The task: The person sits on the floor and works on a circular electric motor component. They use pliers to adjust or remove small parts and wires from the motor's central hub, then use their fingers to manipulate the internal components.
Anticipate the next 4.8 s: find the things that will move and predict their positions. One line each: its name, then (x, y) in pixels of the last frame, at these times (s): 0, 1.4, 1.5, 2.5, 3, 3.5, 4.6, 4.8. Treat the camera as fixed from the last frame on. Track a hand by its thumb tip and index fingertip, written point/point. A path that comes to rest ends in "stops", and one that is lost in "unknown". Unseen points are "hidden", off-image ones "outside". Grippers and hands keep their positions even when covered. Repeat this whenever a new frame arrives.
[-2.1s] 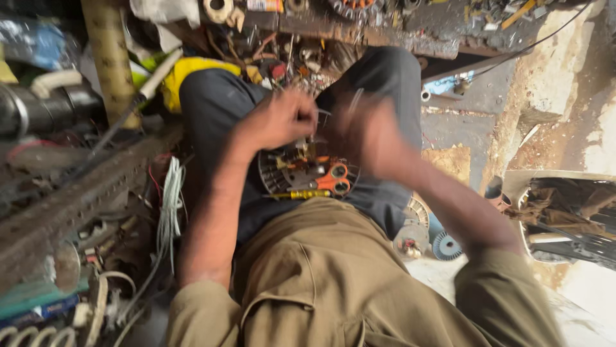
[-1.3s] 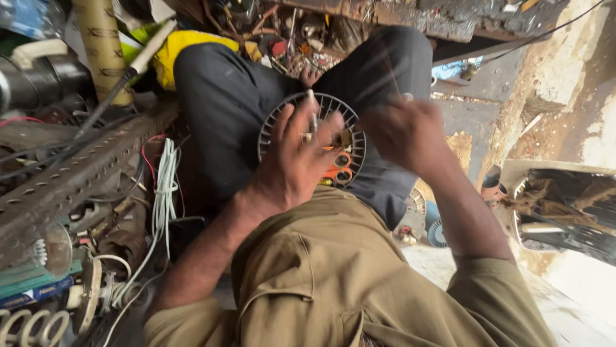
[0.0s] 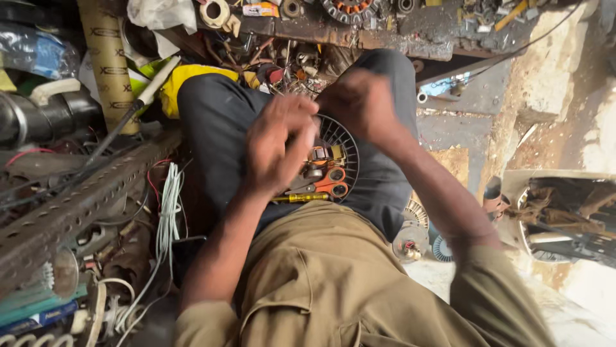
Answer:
left hand: (315, 146)/(313, 139) (316, 130)/(318, 122) (315, 145)/(317, 137) (320, 176)/(325, 160) (323, 135)/(317, 131) (326, 197)/(326, 192) (301, 130)/(301, 128) (320, 145)/(322, 137)
right hand: (330, 102)/(331, 97) (332, 185)/(327, 184) (340, 185)/(338, 182) (344, 131)/(346, 126) (362, 114)/(371, 112) (380, 134)/(392, 131) (327, 111)/(327, 104) (345, 177)/(344, 172)

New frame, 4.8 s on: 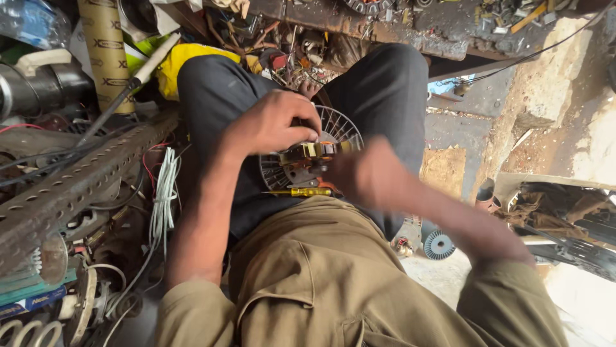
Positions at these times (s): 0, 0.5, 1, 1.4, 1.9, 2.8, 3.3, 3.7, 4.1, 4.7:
thin copper winding wire: hidden hidden (378, 52) (352, 83) (399, 77) hidden hidden hidden hidden (399, 63)
left hand: (326, 140)/(327, 132) (333, 124)/(319, 109) (329, 115)/(316, 108) (315, 167)/(319, 159) (321, 158)/(324, 149) (324, 119)/(324, 108) (326, 115)/(314, 96) (321, 167)/(321, 162) (327, 134)/(334, 134) (326, 159)/(325, 149)
right hand: (348, 173)/(348, 168) (339, 140)/(339, 129) (337, 108)/(338, 102) (338, 129)/(338, 121) (365, 143)/(362, 137) (338, 126)/(343, 122) (338, 94)/(346, 91) (337, 125)/(336, 114) (349, 182)/(349, 181) (374, 127)/(380, 124)

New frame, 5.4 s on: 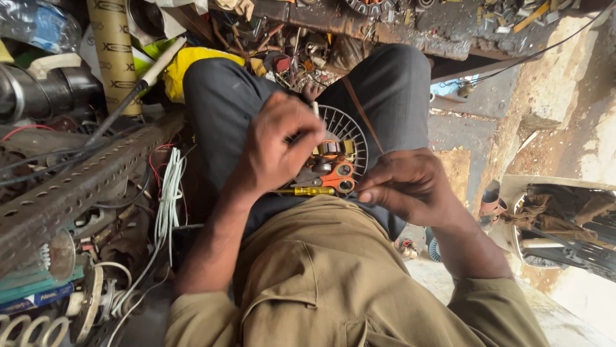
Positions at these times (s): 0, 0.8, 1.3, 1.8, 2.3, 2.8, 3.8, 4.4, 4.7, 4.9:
motor stator with copper coils and shaft: (321, 149) (320, 151) (316, 150) (318, 150) (321, 149) (323, 152) (310, 150) (315, 150) (320, 151) (308, 150)
thin copper winding wire: (364, 116) (348, 103) (340, 97) (352, 83) (364, 71) hidden hidden hidden (344, 69) hidden
left hand: (324, 133)/(318, 136) (322, 171)/(322, 162) (330, 139)/(333, 132) (335, 113)/(317, 105) (321, 169)/(319, 157) (321, 151)/(320, 130) (325, 136)/(324, 129) (325, 135)/(325, 131) (320, 150)/(322, 148) (320, 136)/(319, 133)
right hand: (369, 195)/(370, 191) (392, 152)/(414, 159) (334, 175)/(325, 170) (346, 100)/(347, 93) (344, 118)/(349, 116) (352, 186)/(345, 175) (335, 164)/(344, 159) (343, 174)/(347, 172) (342, 112)/(342, 105) (336, 163)/(335, 157)

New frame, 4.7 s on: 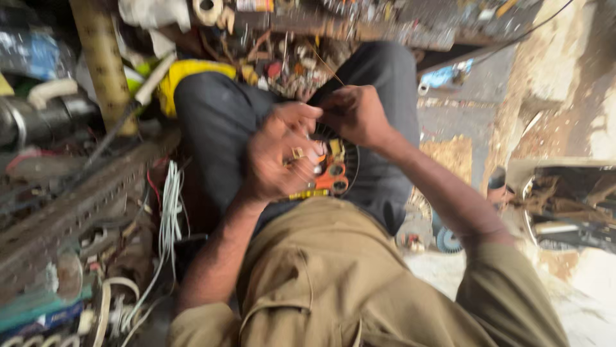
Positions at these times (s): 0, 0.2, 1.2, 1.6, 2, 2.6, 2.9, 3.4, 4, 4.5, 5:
left hand: (311, 152)/(312, 149) (312, 138)/(310, 134) (316, 118)/(305, 112) (315, 172)/(317, 160) (310, 130)/(314, 126) (318, 154)/(322, 141) (319, 120)/(303, 116) (306, 119)/(300, 117) (319, 118)/(301, 114) (307, 120)/(301, 120) (305, 158)/(307, 153)
right hand: (331, 111)/(331, 105) (330, 163)/(328, 157) (330, 105)/(327, 103) (333, 131)/(335, 123) (347, 187)/(334, 182) (346, 188)/(333, 178) (325, 119)/(328, 115) (320, 111)/(321, 100) (327, 136)/(328, 126) (330, 102)/(333, 98) (329, 111)/(330, 105)

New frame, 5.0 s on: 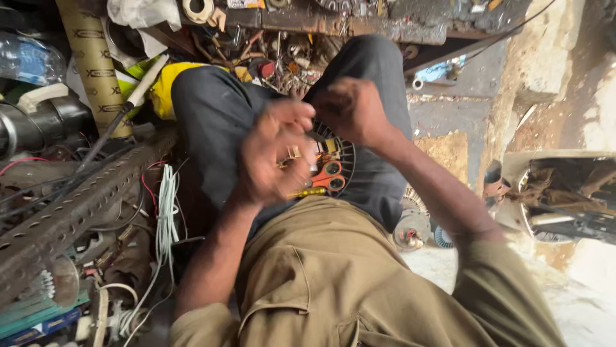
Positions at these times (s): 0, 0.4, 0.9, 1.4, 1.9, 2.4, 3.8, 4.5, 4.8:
left hand: (301, 157)/(303, 152) (311, 161)/(314, 153) (310, 130)/(318, 133) (309, 118)/(306, 120) (307, 168)/(305, 164) (307, 165)/(317, 146) (316, 114)/(303, 106) (308, 121)/(310, 114) (306, 144)/(306, 142)
right hand: (324, 109)/(325, 104) (346, 147)/(342, 140) (343, 187)/(344, 174) (339, 177)/(335, 167) (320, 115)/(318, 111) (346, 131)/(343, 123) (323, 129)/(325, 120) (336, 173)/(337, 169) (324, 107)/(327, 101)

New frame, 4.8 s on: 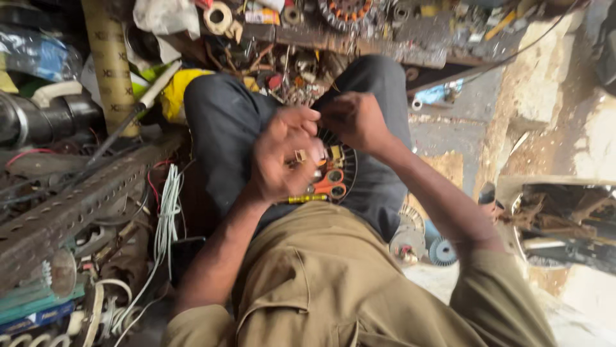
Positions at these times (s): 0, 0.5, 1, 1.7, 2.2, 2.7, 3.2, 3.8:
motor stator with copper coils and shaft: (311, 156) (314, 155) (315, 169) (343, 157) (324, 157) (311, 160) stops
thin copper winding wire: hidden hidden (330, 99) (346, 104) (335, 100) hidden hidden hidden
left hand: (310, 151)/(311, 150) (313, 177)/(312, 167) (303, 165)/(296, 125) (338, 168)/(334, 166) (323, 164)/(313, 123) (296, 171)/(298, 144) (305, 144)/(298, 140) (305, 148)/(305, 141)
right hand: (329, 118)/(332, 113) (329, 132)/(334, 128) (358, 136)/(337, 127) (341, 190)/(358, 154) (340, 181)/(351, 146) (344, 165)/(331, 152) (322, 124)/(324, 115) (321, 114)/(325, 108)

